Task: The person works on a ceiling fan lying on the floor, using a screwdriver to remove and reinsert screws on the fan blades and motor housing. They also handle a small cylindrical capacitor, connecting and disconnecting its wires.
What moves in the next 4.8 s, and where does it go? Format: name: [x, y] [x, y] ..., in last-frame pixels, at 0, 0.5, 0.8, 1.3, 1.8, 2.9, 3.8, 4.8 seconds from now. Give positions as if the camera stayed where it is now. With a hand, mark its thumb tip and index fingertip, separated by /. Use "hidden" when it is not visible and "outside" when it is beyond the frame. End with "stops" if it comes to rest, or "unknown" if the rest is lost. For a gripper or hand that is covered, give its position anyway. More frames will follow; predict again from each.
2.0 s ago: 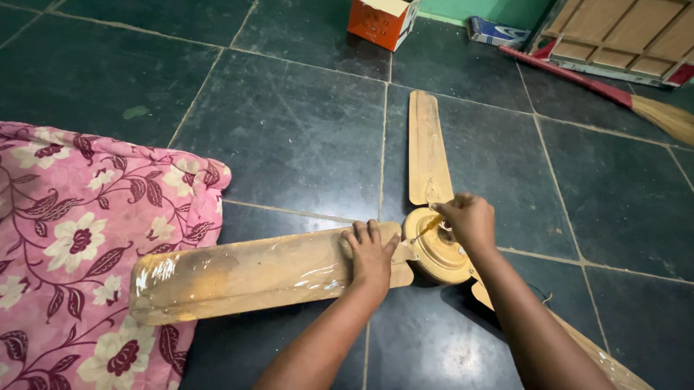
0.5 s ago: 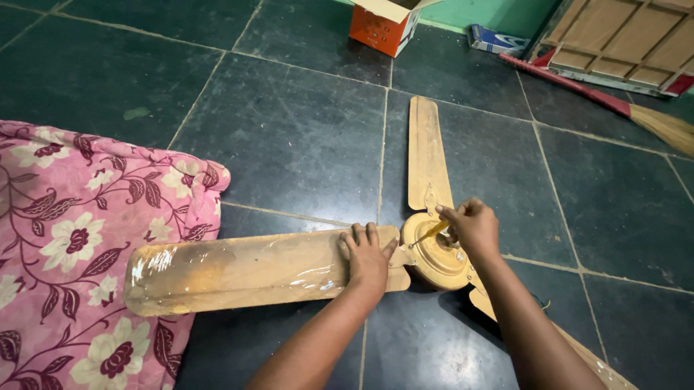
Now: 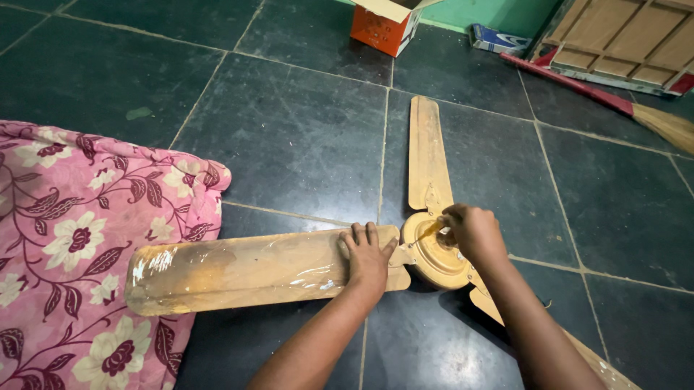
right hand: [444, 217]/[447, 215] [431, 209]/[450, 228] [438, 205]/[453, 218] [444, 216]/[442, 212] [432, 212]/[452, 222] [436, 221]/[442, 216] [430, 216]/[447, 238] [432, 214]/[442, 218]

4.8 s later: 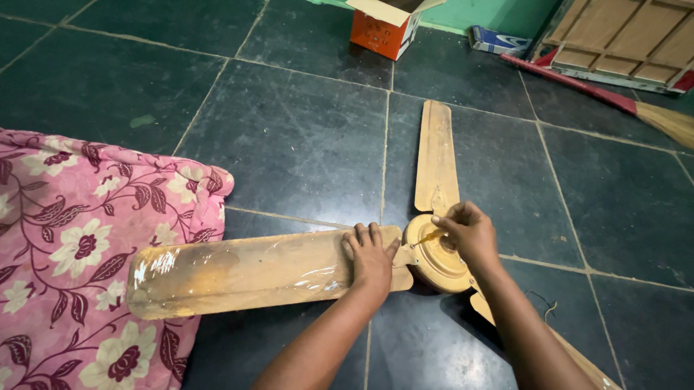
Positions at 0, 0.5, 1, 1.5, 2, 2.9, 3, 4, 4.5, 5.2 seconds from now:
tan three-blade ceiling fan: [439, 252] [440, 252] [438, 253] [437, 253] [436, 253] [438, 254] [439, 254] [433, 254] [427, 249] [423, 240]
yellow screwdriver: [432, 235] [430, 233] [425, 235] [425, 236] [425, 236] [464, 223] [489, 220] hidden hidden hidden
left hand: [377, 274]/[396, 236] [375, 281]/[395, 237] [375, 276]/[393, 238] [373, 278]/[393, 240] [377, 274]/[393, 240] [376, 270]/[394, 237] [376, 272]/[393, 239] [370, 271]/[388, 236] [356, 269]/[384, 226] [350, 280]/[379, 221]
right hand: [436, 216]/[446, 220] [446, 229]/[442, 217] [429, 224]/[442, 224] [430, 218]/[445, 227] [434, 215]/[447, 229] [489, 208]/[491, 219] [518, 199]/[514, 208] [440, 244]/[448, 242] [436, 239]/[438, 233] [442, 252]/[457, 232]

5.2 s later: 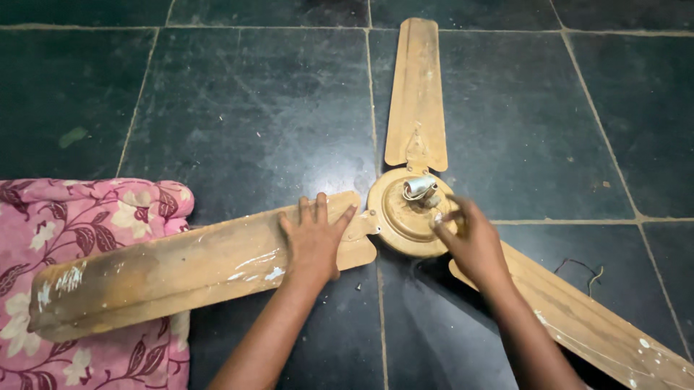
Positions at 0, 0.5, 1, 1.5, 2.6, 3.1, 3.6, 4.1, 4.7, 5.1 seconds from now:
yellow screwdriver: hidden [438, 285] [425, 294] [421, 294] [420, 298] [418, 301] [440, 289] [445, 287] [442, 295] [449, 299]
small metal screw: [359, 287] [359, 287] [359, 287] [359, 287] [359, 287] [378, 286] [359, 288] [365, 290] [400, 289] [403, 291]
left hand: [332, 279]/[354, 205] [331, 279]/[353, 208] [333, 282]/[353, 205] [312, 283]/[306, 280] [316, 304]/[313, 300] [382, 289]/[378, 277] [371, 290]/[361, 283] [374, 290]/[366, 286] [409, 290]/[404, 283] [410, 294]/[408, 285]
right hand: [433, 228]/[449, 199] [421, 282]/[421, 267] [412, 292]/[411, 278] [407, 293]/[405, 280] [407, 296]/[403, 283] [398, 300]/[393, 284] [419, 282]/[421, 278] [422, 279]/[416, 275] [418, 292]/[411, 287] [423, 295]/[415, 290]

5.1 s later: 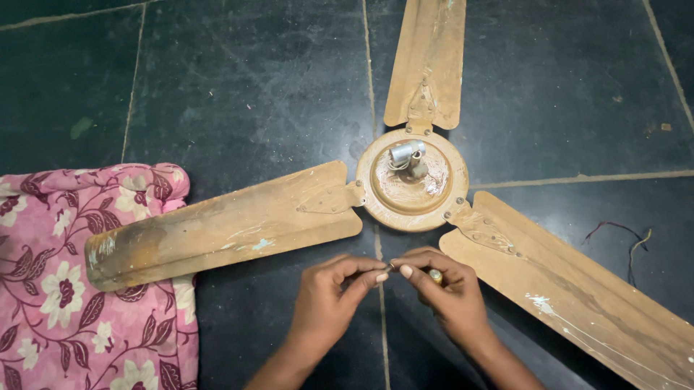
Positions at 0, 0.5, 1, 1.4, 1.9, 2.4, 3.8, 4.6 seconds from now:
yellow screwdriver: [435, 277] [435, 284] [443, 298] [450, 301] [462, 298] [464, 308] [465, 296] [476, 309]
small metal screw: [389, 268] [387, 277] [402, 289] [401, 287] [406, 280] [405, 277] [411, 280] [412, 274]
left hand: [381, 275]/[382, 265] [381, 284]/[378, 271] [398, 302]/[393, 290] [405, 302]/[398, 290] [415, 303]/[409, 286] [413, 299]/[408, 282] [424, 303]/[416, 287] [410, 289]/[414, 268]
right hand: [406, 273]/[398, 268] [399, 287]/[396, 275] [408, 299]/[408, 288] [416, 299]/[411, 283] [424, 290]/[423, 280] [426, 300]/[421, 279] [429, 289]/[420, 276] [434, 298]/[433, 283]

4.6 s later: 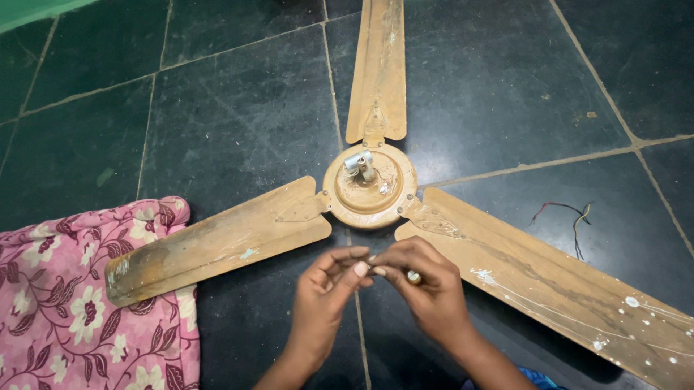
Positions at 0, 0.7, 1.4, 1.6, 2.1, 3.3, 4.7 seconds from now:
tan three-blade ceiling fan: [370, 184] [370, 184] [370, 184] [370, 184] [370, 184] [331, 191] [336, 190]
yellow screwdriver: [413, 277] [416, 261] [443, 263] [436, 249] [418, 258] hidden hidden
small metal screw: [369, 261] [347, 254] [288, 227] [290, 225] [303, 217] hidden hidden
left hand: [361, 269]/[366, 253] [342, 261]/[344, 250] [282, 233]/[283, 223] [286, 233]/[286, 223] [298, 224]/[301, 217] [272, 233]/[275, 228] [288, 236]/[292, 232]
right hand: [379, 273]/[376, 260] [384, 257]/[383, 241] [453, 247]/[459, 229] [457, 236]/[463, 224] [422, 175]/[427, 173] [350, 183]/[357, 161] [355, 212]/[366, 153]

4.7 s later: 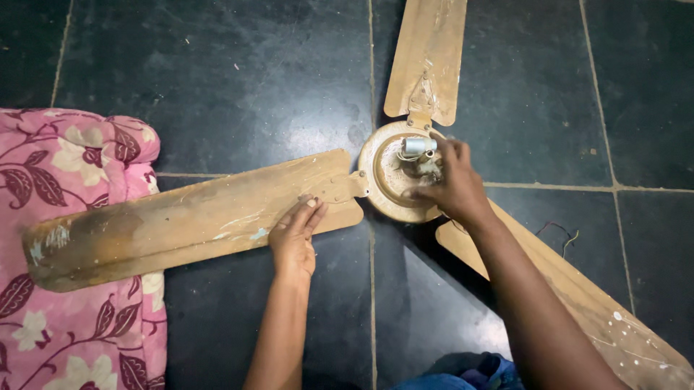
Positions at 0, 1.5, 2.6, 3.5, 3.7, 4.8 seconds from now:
left hand: [310, 205]/[310, 198] [313, 198]/[314, 193] [353, 184]/[355, 173] [360, 189]/[369, 179] [359, 187]/[370, 179] [370, 187]/[363, 177]
right hand: [405, 197]/[436, 134] [399, 201]/[435, 154] stops

